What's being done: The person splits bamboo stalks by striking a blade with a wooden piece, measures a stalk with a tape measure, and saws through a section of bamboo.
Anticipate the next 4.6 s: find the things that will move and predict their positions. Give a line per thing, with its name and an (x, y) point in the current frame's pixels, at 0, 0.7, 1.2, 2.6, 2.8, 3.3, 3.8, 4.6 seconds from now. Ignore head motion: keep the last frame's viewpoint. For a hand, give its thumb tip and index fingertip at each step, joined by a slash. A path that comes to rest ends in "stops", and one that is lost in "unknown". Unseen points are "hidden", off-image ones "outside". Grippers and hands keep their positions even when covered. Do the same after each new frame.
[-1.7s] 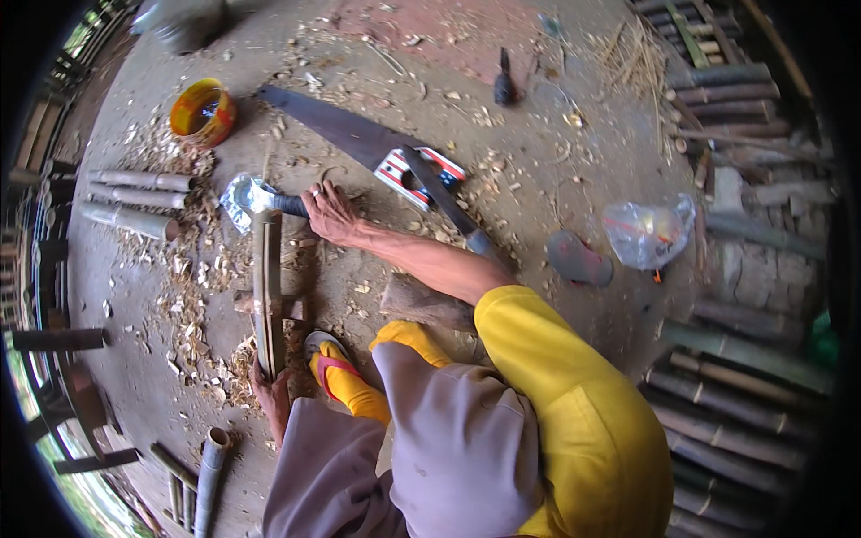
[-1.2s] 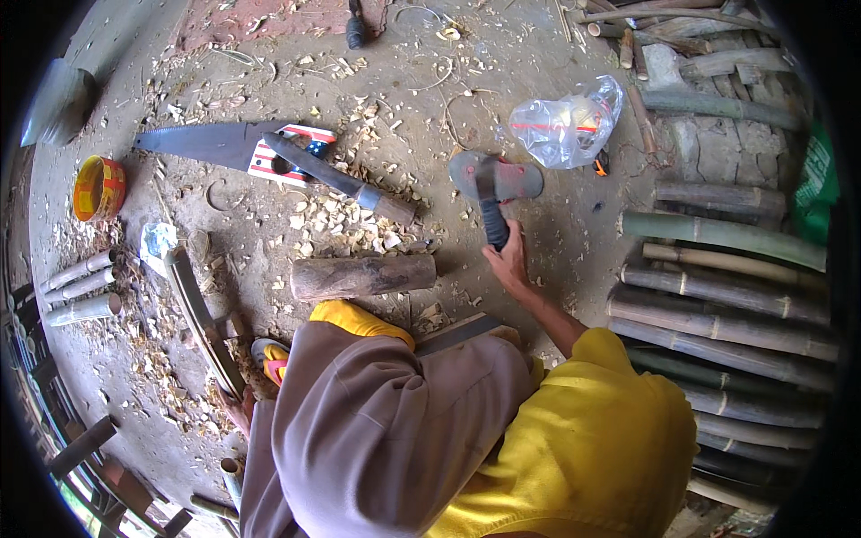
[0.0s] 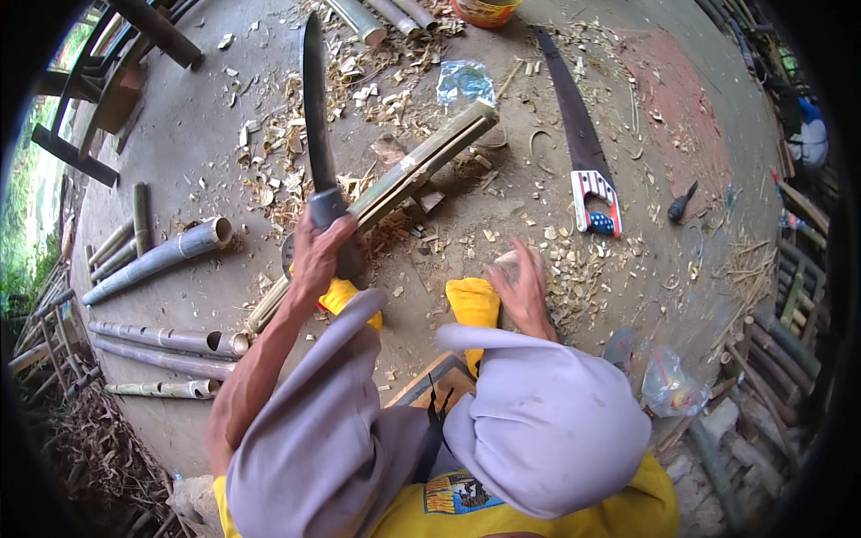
machete with blue handle collar: (320, 155) (372, 236) (369, 229) (379, 231) (377, 228) (375, 230) (378, 227) (418, 68)
short wooden log mallet: (511, 273) (507, 268) (530, 259) (436, 168) (439, 152) (437, 161) (458, 152) (511, 239)
left hand: (353, 220)/(341, 205) (347, 266)/(332, 255) (339, 261)/(330, 247) (340, 265)/(332, 252) (337, 260)/(330, 248) (336, 263)/(327, 251) (339, 263)/(328, 250) (339, 141)/(332, 105)
right hand: (489, 273)/(517, 235) (505, 340)/(521, 286) (504, 315)/(536, 262) (426, 211)/(444, 141) (421, 184)/(438, 106) (414, 197)/(436, 124) (433, 197)/(469, 118) (501, 274)/(527, 229)

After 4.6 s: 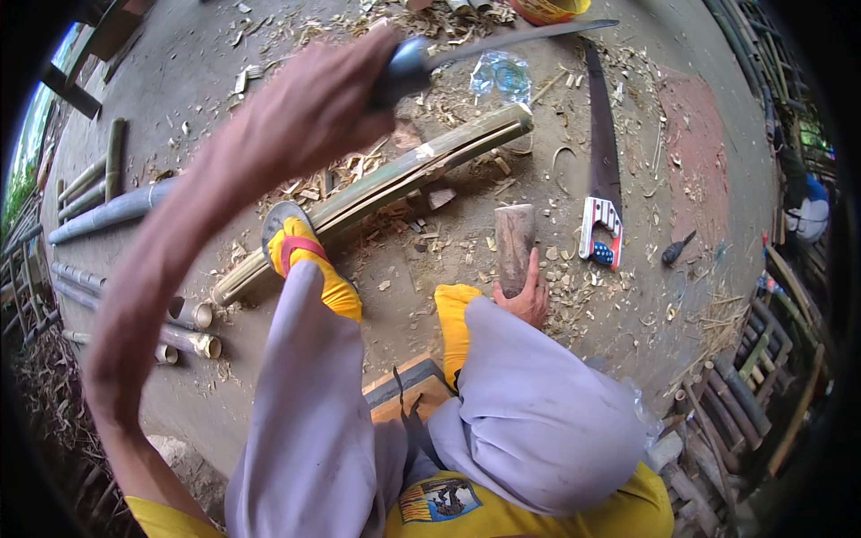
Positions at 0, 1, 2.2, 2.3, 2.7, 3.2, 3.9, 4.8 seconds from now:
machete with blue handle collar: (471, 48) (373, 204) (364, 206) (360, 203) (364, 206) (360, 211) (366, 201) (356, 207)
short wooden log mallet: (515, 250) (522, 253) (456, 191) (462, 187) (508, 199) (479, 212) (444, 192) (432, 195)
left hand: (381, 113)/(383, 66) (328, 253)/(314, 228) (318, 252)/(306, 225) (314, 248)/(303, 221) (312, 250)/(307, 224) (311, 250)/(303, 224) (318, 241)/(308, 213) (312, 245)/(301, 221)
right hand: (500, 285)/(540, 249) (504, 290)/(546, 253) (431, 225)/(480, 175) (449, 223)/(489, 163) (477, 241)/(532, 190) (459, 250)/(508, 194) (428, 231)/(468, 178) (419, 239)/(458, 177)

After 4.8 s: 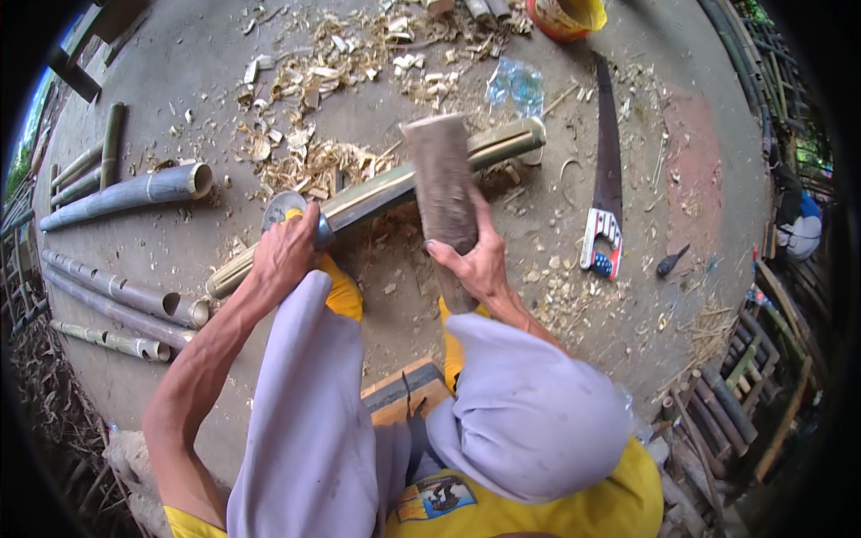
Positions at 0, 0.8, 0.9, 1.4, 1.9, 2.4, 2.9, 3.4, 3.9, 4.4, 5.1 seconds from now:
machete with blue handle collar: (363, 208) (430, 216) (404, 231) (371, 215) (373, 196) (374, 189) (362, 198) (359, 201) (362, 207) (365, 208) (386, 201)
short wooden log mallet: (445, 202) (524, 261) (519, 258) (517, 263) (517, 261) (517, 262) (530, 258) (490, 173) (490, 162) (459, 181) (524, 251)
left hand: (317, 246)/(307, 221) (400, 291)/(375, 259) (371, 304)/(351, 266) (334, 257)/(327, 236) (343, 230)/(327, 219) (349, 224)/(329, 219) (327, 235)/(317, 222) (325, 240)/(317, 223) (331, 248)/(325, 230) (329, 250)/(323, 232) (338, 251)/(327, 217)
right hand: (432, 245)/(469, 184) (506, 297)/(548, 270) (503, 293)/(545, 266) (502, 297)/(543, 269) (502, 296)/(542, 268) (501, 298)/(541, 267) (512, 298)/(549, 263) (487, 206)/(502, 125) (480, 212)/(514, 131) (457, 217)/(476, 143) (506, 289)/(548, 248)

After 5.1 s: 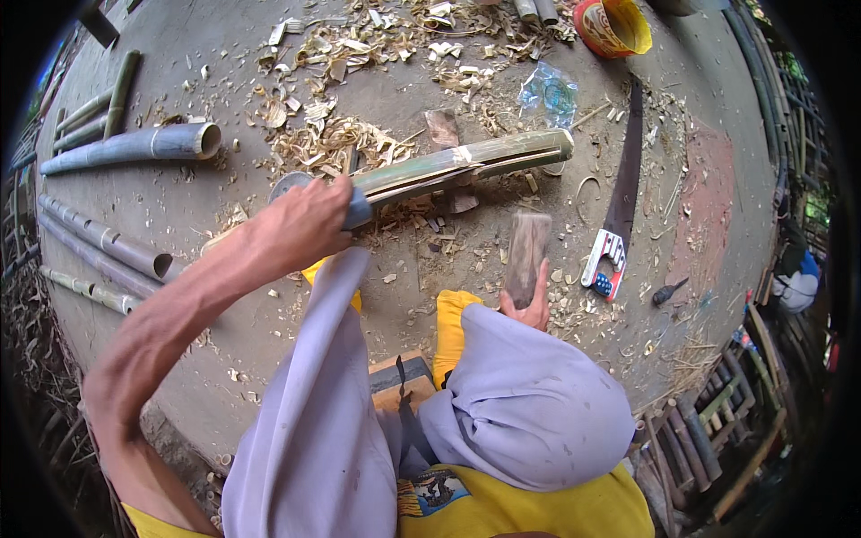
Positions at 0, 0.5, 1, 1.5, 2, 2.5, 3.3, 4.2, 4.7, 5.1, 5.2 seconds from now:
machete with blue handle collar: (397, 192) (365, 220) (352, 194) (350, 194) (351, 194) (350, 187) (353, 189) (354, 195) (328, 189) (364, 194) (363, 194)
short wooden log mallet: (526, 258) (518, 265) (521, 267) (521, 267) (541, 207) (530, 134) (496, 170) (472, 186) (526, 237) (510, 284) (511, 280)
left hand: (341, 239)/(333, 201) (310, 258)/(309, 229) (303, 227)/(295, 208) (302, 227)/(296, 210) (298, 228)/(295, 211) (297, 220)/(290, 204) (295, 218)/(292, 199) (297, 220)/(293, 204) (274, 242)/(260, 217) (314, 237)/(315, 213) (317, 237)/(318, 212)
right hand: (502, 294)/(551, 259) (498, 298)/(537, 268) (498, 301)/(540, 270) (498, 301)/(541, 270) (511, 262)/(571, 195) (504, 208)/(568, 105) (490, 224)/(530, 141) (463, 234)/(500, 161) (503, 289)/(554, 243) (497, 322)/(539, 281) (497, 321)/(539, 279)

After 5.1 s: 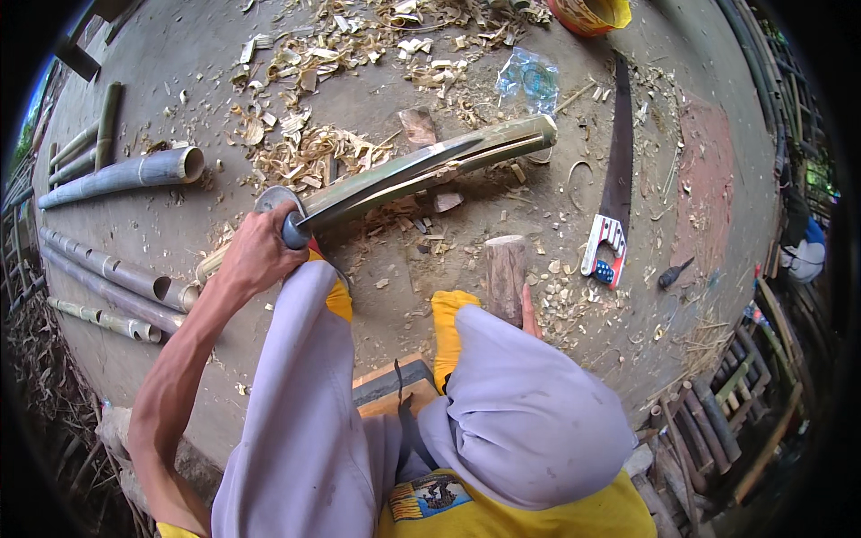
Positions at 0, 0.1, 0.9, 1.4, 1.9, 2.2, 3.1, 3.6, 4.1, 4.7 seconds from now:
machete with blue handle collar: (346, 202) (347, 201) (347, 201) (348, 199) (350, 196) (348, 196) (354, 224) (358, 212) (350, 210) (347, 216)
short wooden log mallet: (506, 280) (506, 276) (522, 243) (550, 174) (460, 183) (452, 186) (497, 270) (505, 272) (545, 227) (448, 213)
left hand: (300, 248)/(300, 225) (304, 248)/(304, 223) (297, 237)/(291, 219) (300, 232)/(298, 216) (302, 229)/(298, 210) (302, 230)/(295, 206) (307, 269)/(304, 233) (315, 249)/(300, 223) (308, 248)/(295, 223) (302, 248)/(288, 229)
right hand: (495, 319)/(535, 275) (495, 318)/(534, 273) (505, 301)/(552, 243) (510, 235)/(564, 159) (467, 225)/(491, 143) (461, 236)/(477, 163) (486, 314)/(519, 274) (490, 313)/(523, 276) (488, 283)/(554, 232) (441, 256)/(481, 183)

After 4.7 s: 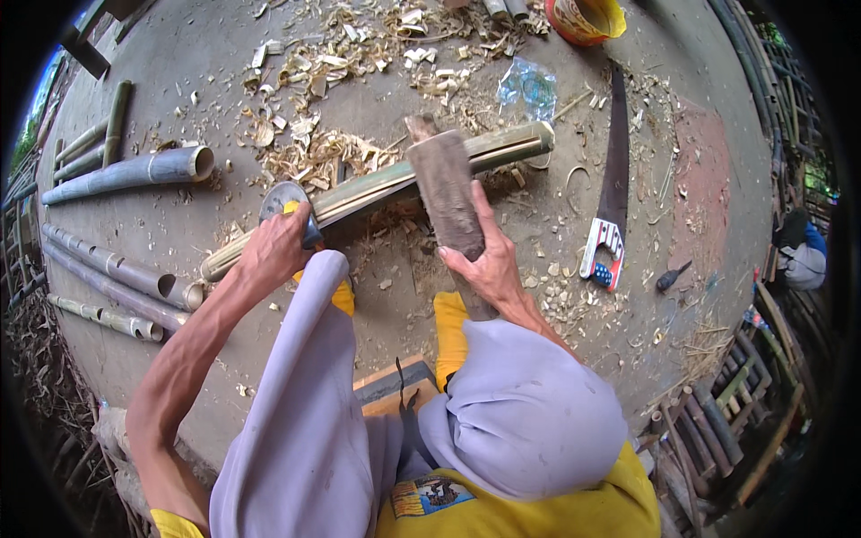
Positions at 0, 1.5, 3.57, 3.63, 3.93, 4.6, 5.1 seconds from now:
split green bamboo stalk: (377, 186) (377, 186) (765, 277) (749, 253) (748, 216) (793, 182) (767, 223)
machete with blue handle collar: (357, 208) (580, 292) (606, 347) stops
short wooden log mallet: (452, 213) (493, 310) hidden hidden hidden hidden hidden
small carving knife with bulbous black handle: (671, 277) (671, 277) (544, 284) (546, 286) (544, 286) (527, 262) (533, 266)
left hand: (310, 242)/(297, 223) (323, 181)/(319, 154) unknown
right hand: (446, 252)/(485, 182) (545, 335)/(562, 331) (546, 318)/(564, 301) (546, 322)/(564, 304) (549, 323)/(565, 302) (540, 293)/(550, 283) (532, 283)/(540, 275)

